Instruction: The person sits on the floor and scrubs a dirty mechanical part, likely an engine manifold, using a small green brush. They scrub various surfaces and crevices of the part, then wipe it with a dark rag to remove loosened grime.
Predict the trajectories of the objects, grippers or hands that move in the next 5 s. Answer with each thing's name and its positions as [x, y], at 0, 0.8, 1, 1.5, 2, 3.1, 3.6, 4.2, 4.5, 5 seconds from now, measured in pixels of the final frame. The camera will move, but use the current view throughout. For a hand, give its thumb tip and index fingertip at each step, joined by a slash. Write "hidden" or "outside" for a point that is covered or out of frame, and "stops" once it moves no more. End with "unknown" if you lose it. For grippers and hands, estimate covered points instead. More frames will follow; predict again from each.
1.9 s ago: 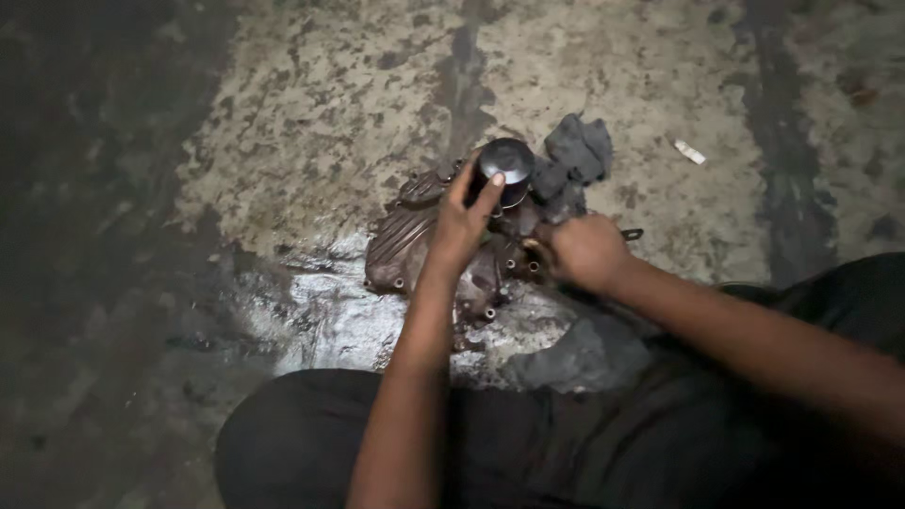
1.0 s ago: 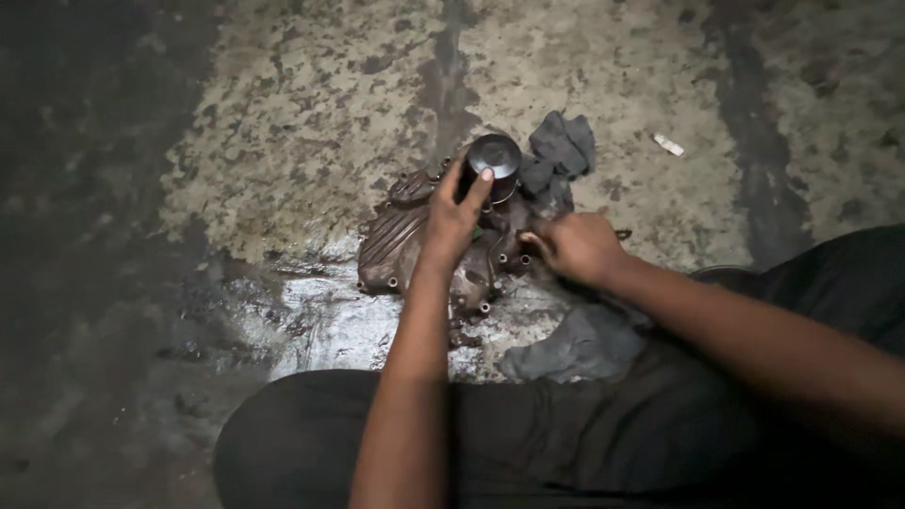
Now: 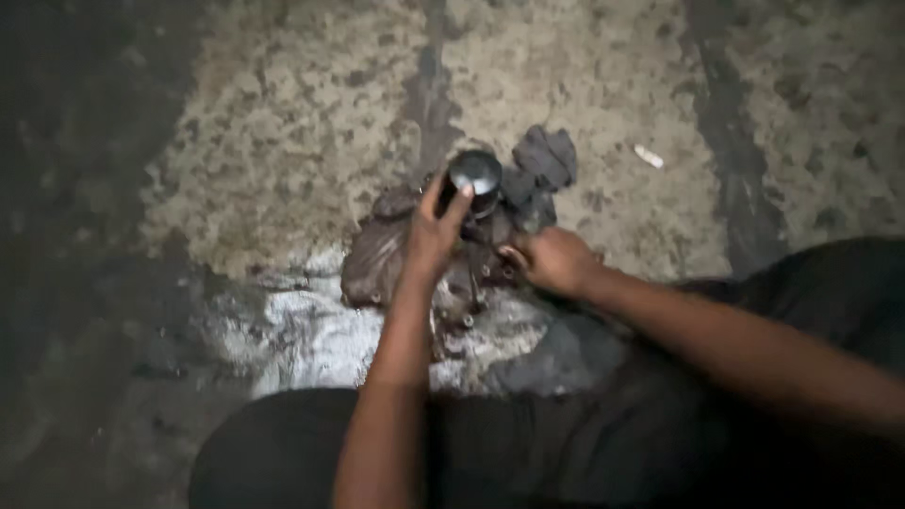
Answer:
small dark-handled scrubbing brush: [543, 262] [534, 214] [555, 236] [553, 239] [551, 233] [550, 243] [551, 244] [556, 245] [556, 254] [553, 256]
right hand: [513, 253]/[524, 250] [524, 222]/[527, 223] [531, 248]/[526, 238] [521, 245]/[527, 239] [511, 241]/[523, 236] [520, 251]/[526, 241] stops

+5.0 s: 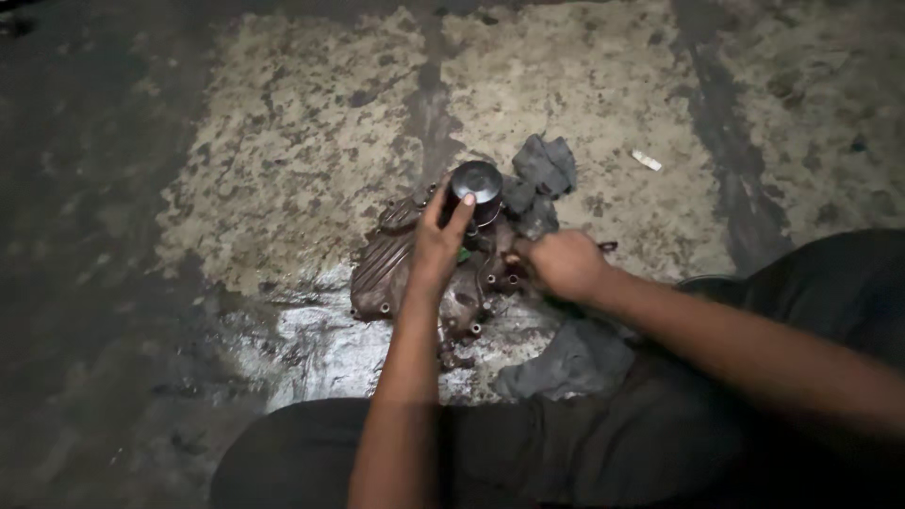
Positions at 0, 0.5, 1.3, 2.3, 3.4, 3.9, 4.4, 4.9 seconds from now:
small dark-handled scrubbing brush: [557, 256] [559, 244] [563, 244] [563, 245] [565, 230] [558, 233] [568, 231] [579, 233]
right hand: [520, 255]/[527, 247] [518, 252]/[526, 246] [530, 248]/[533, 242] [529, 257]/[540, 244] [542, 239]/[535, 232] stops

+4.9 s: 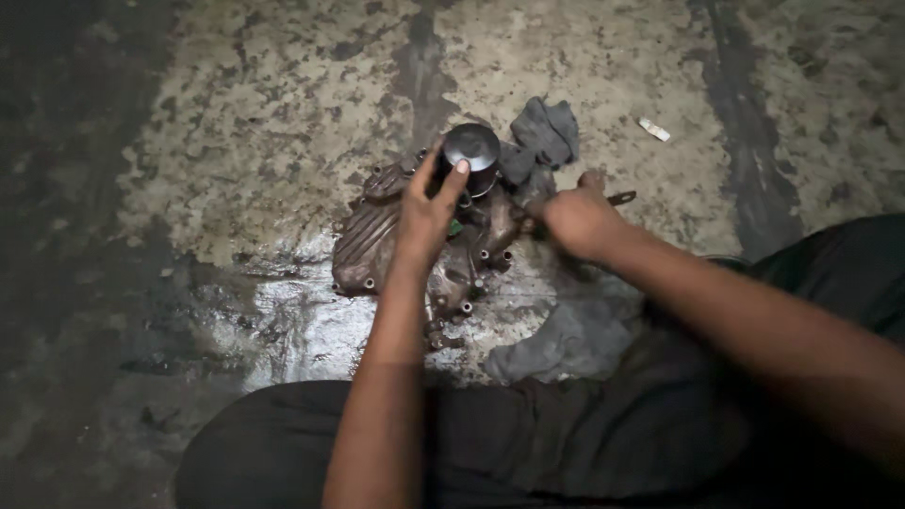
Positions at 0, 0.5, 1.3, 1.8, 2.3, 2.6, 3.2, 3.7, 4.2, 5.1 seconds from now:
small dark-handled scrubbing brush: [577, 212] [579, 189] [566, 215] [552, 232] [543, 219] [545, 228] [565, 212] [559, 220] [560, 212] [546, 191]
right hand: [541, 220]/[536, 216] [544, 207]/[531, 204] [524, 219]/[536, 215] [512, 230]/[522, 226] [508, 224]/[522, 230] [513, 222]/[522, 221] [554, 222]/[538, 210] [538, 235]/[519, 223] [537, 243]/[517, 225] [537, 184]/[533, 168]

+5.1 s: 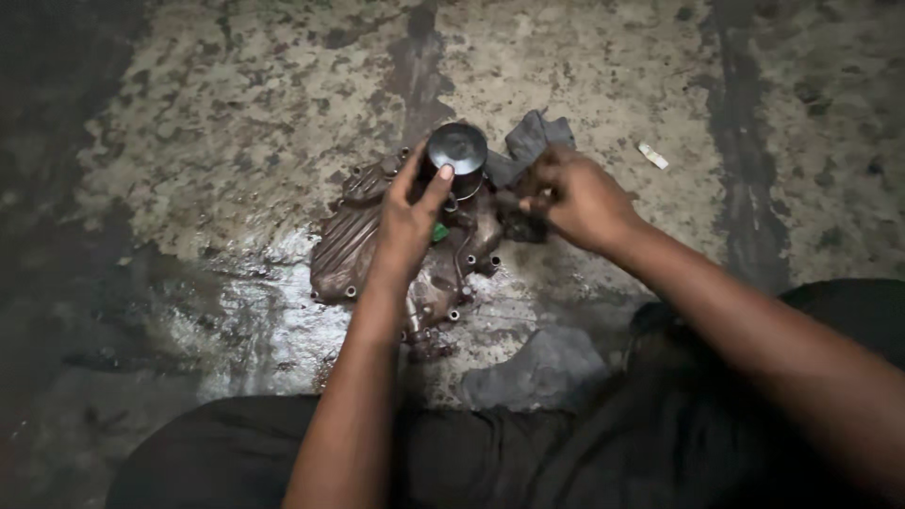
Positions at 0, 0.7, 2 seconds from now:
small dark-handled scrubbing brush: [529, 215] [511, 265] hidden
left hand: [446, 172]/[428, 141] [581, 270]/[582, 231] [604, 270]/[617, 235]
right hand: [520, 208]/[516, 190] [517, 277]/[494, 252] [497, 264]/[478, 237]

